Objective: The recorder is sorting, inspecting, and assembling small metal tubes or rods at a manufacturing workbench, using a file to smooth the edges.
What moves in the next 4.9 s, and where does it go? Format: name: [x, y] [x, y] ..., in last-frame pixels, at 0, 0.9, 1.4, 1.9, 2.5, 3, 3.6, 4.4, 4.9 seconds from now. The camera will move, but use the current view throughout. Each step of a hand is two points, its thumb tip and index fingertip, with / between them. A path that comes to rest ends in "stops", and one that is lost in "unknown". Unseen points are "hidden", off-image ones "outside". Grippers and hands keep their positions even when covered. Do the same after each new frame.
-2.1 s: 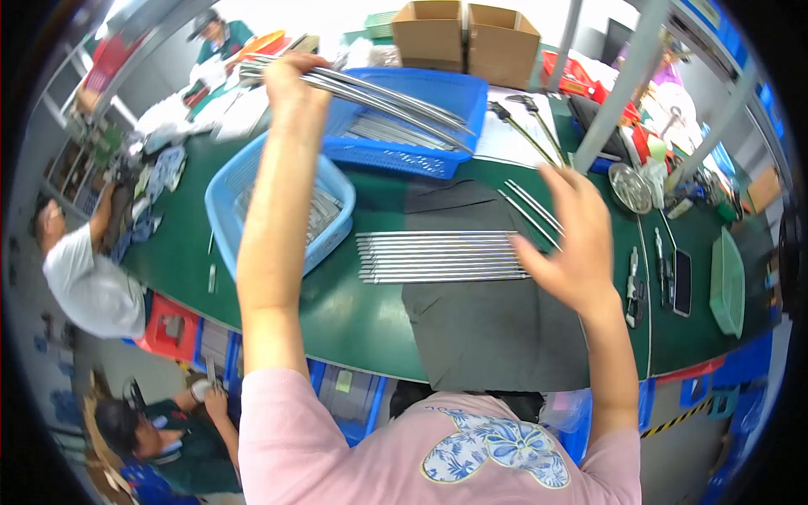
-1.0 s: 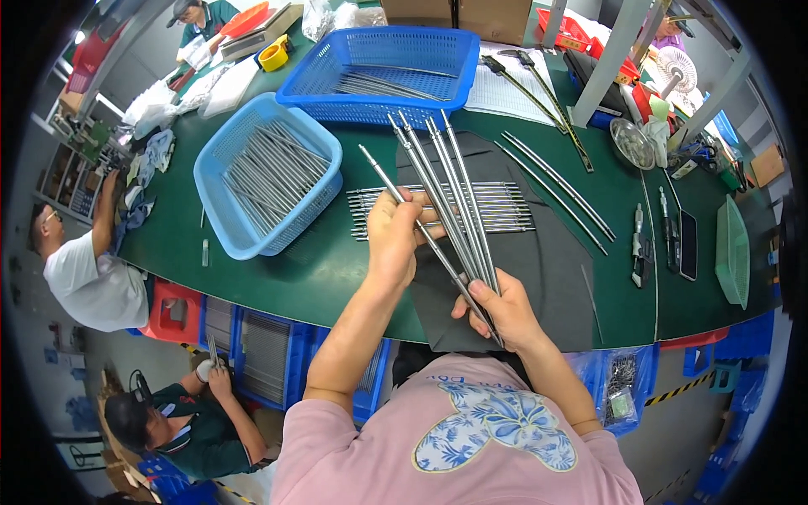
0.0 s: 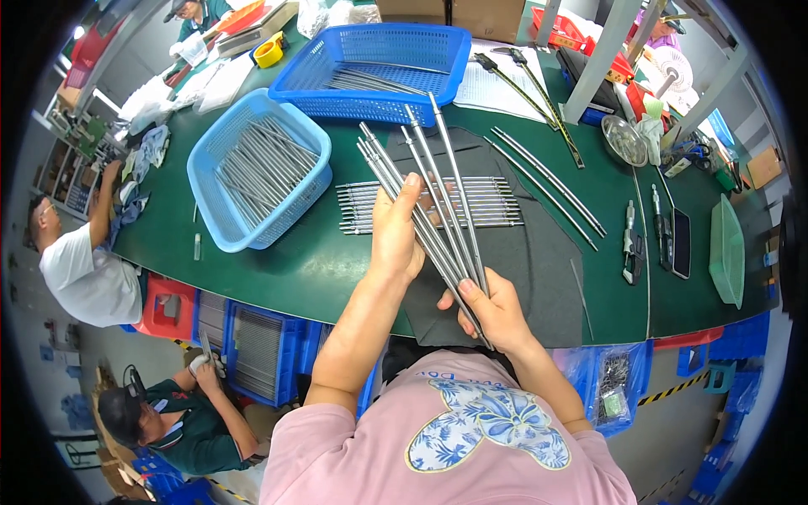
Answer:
first bundle of steel rods: [436, 221] [335, 144] [308, 140] [345, 130] [303, 143] [254, 184] hidden hidden hidden
second bundle of steel rods: [375, 82] [375, 82] [375, 82] [375, 82] [375, 82] [375, 82] [373, 92] [381, 79] [386, 155]
left hand: [411, 171]/[424, 175] [262, 105]/[272, 101] [243, 110]/[252, 106] [278, 91]/[300, 100] [247, 93]/[249, 104] [236, 150]/[234, 152] [244, 166]/[214, 175] [238, 136]/[227, 140] [348, 129]/[361, 123]
right hand: [461, 278]/[450, 283] [424, 74]/[426, 75] [416, 94]/[425, 93] [403, 89]/[408, 101] [372, 195]/[367, 156] [451, 99]/[452, 89] [422, 125]/[423, 100] [401, 96]/[404, 97] [445, 247]/[437, 208]

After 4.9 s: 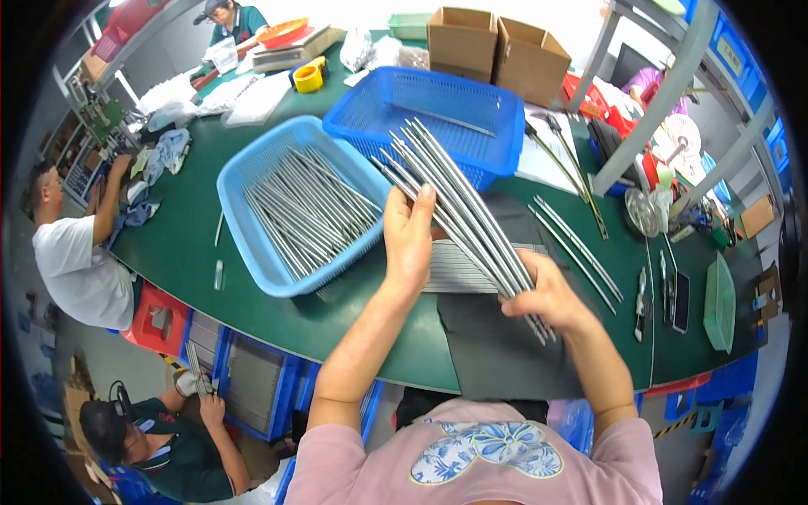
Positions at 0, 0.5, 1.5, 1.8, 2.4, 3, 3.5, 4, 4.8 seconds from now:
second bundle of steel rods: [465, 221] [494, 304] [488, 301] [489, 302] [484, 314] [363, 259] [275, 205] [290, 220] hidden
small bunch of steel rods: hidden hidden hidden hidden hidden [544, 286] [533, 287] [532, 277] [476, 124]
left hand: [424, 185]/[431, 179] [478, 266]/[471, 277] [476, 256]/[475, 246] [474, 260]/[474, 246] [467, 250]/[477, 254] [302, 162]/[309, 178] [252, 153]/[252, 157] [269, 180]/[250, 185] [472, 170]/[456, 143]
right hand: [504, 312]/[496, 274] [501, 383]/[500, 344] [494, 384]/[498, 346] [495, 386]/[498, 348] [491, 386]/[493, 358] [541, 329]/[530, 333] [533, 351]/[528, 349] [529, 334]/[522, 331] [484, 151]/[492, 150]

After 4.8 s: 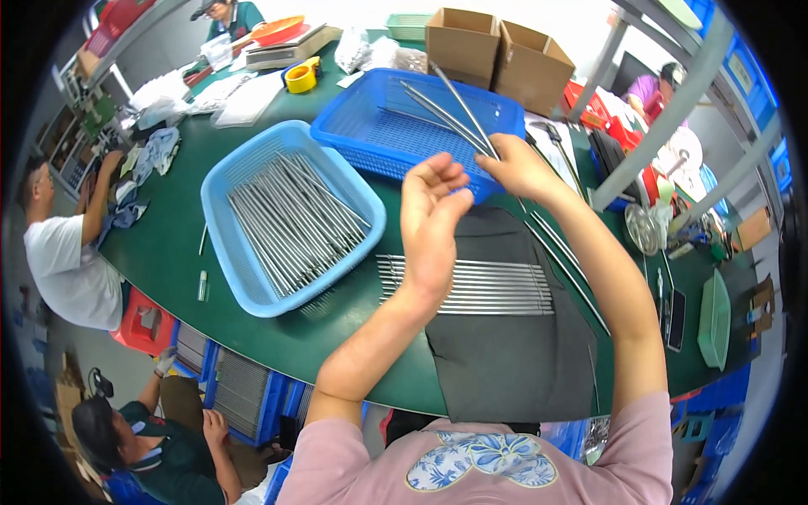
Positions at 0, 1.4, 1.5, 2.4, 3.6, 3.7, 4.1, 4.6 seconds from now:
small bunch of steel rods: [467, 133] [398, 111] [373, 128] [312, 212] hidden hidden hidden hidden
loose steel rod: hidden hidden hidden hidden [338, 143] [393, 117] hidden hidden
left hand: [462, 188]/[446, 155] [540, 249]/[549, 223] [550, 246]/[562, 218] [544, 213]/[553, 188] [522, 232]/[536, 195] [514, 228]/[530, 188] [522, 231]/[534, 199] [404, 195]/[425, 216]
right hand: [474, 162]/[483, 160] [426, 133]/[417, 147] [400, 146]/[392, 160] [318, 208]/[323, 220] [339, 162]/[352, 156] [387, 125]/[395, 115] [445, 155]/[444, 147] [618, 223]/[621, 220]

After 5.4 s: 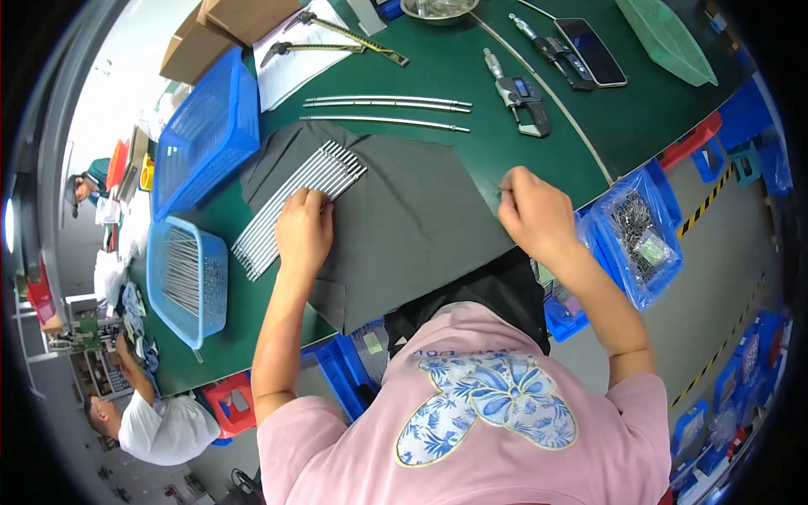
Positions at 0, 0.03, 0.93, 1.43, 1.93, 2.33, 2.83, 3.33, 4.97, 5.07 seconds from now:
single steel rod with collar: [307, 222] [308, 221] [311, 237] [354, 266] [341, 252] [343, 255] [339, 256] [339, 262] hidden hidden
thin flat metal file: hidden hidden [465, 184] [503, 204] [501, 151] [502, 154] [501, 152] [501, 150] [495, 157] [503, 154]
left hand: [328, 204]/[323, 202] [326, 204]/[321, 201] [347, 219]/[343, 209] [384, 260]/[389, 239] [361, 243]/[361, 232] [364, 246]/[363, 236] [371, 245]/[367, 233] [383, 243]/[378, 231] unknown
right hand: [504, 197]/[509, 187] [508, 198]/[513, 189] [511, 197]/[514, 186] [524, 225]/[523, 218] [517, 180]/[518, 171] [519, 183]/[520, 174] [525, 178]/[525, 167] [536, 176]/[537, 164] [514, 184]/[514, 174] [517, 183]/[516, 170]

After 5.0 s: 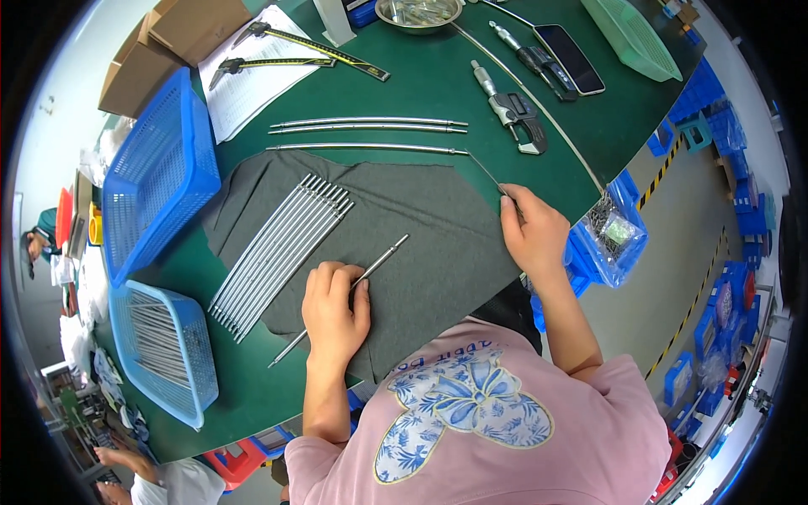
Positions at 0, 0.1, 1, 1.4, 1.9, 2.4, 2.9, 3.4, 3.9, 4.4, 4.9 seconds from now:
row of steel rods: [278, 252] [278, 252] [278, 252] [278, 252] [276, 251] [280, 256] [281, 258] [282, 258] [283, 255] [286, 260] [308, 284]
thin flat metal file: [489, 175] [498, 171] [496, 155] [496, 159] [493, 158] stops
right hand: [507, 199]/[505, 189] [509, 198]/[506, 184] [518, 182]/[511, 162] [517, 185]/[511, 166] [517, 184]/[510, 168] stops

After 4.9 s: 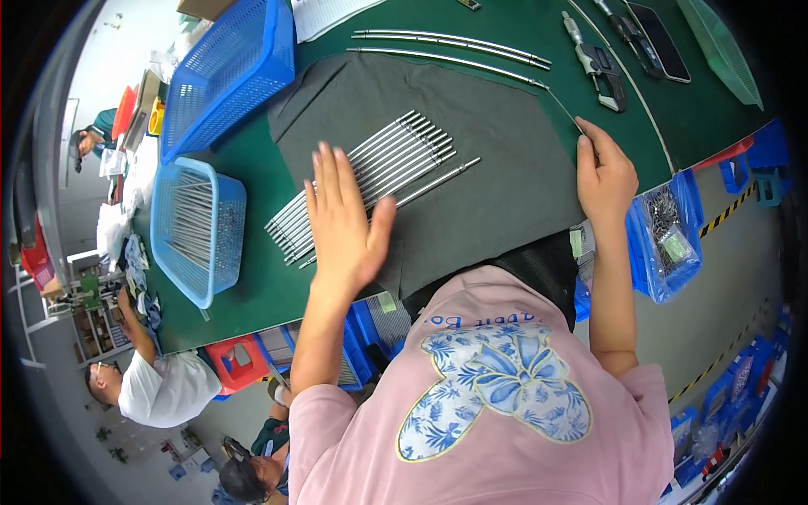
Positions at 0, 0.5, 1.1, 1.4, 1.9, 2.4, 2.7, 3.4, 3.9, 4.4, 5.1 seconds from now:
single steel rod with collar: [390, 210] [390, 210] [388, 215] [385, 205] [449, 237] [453, 241] stops
thin flat metal file: [566, 111] [548, 121] [524, 135] [564, 190] [555, 187] [533, 222] [531, 225] [533, 237] [524, 193] [533, 240] [532, 237]
right hand: [585, 138]/[579, 120] [536, 157]/[527, 141] [555, 168]/[550, 157] [572, 234]/[576, 214] [573, 246]/[567, 216] [549, 284]/[546, 245] [542, 290]/[536, 249] [537, 293]/[538, 252] [536, 262]/[533, 227] [539, 288]/[539, 256] [540, 288]/[536, 258]

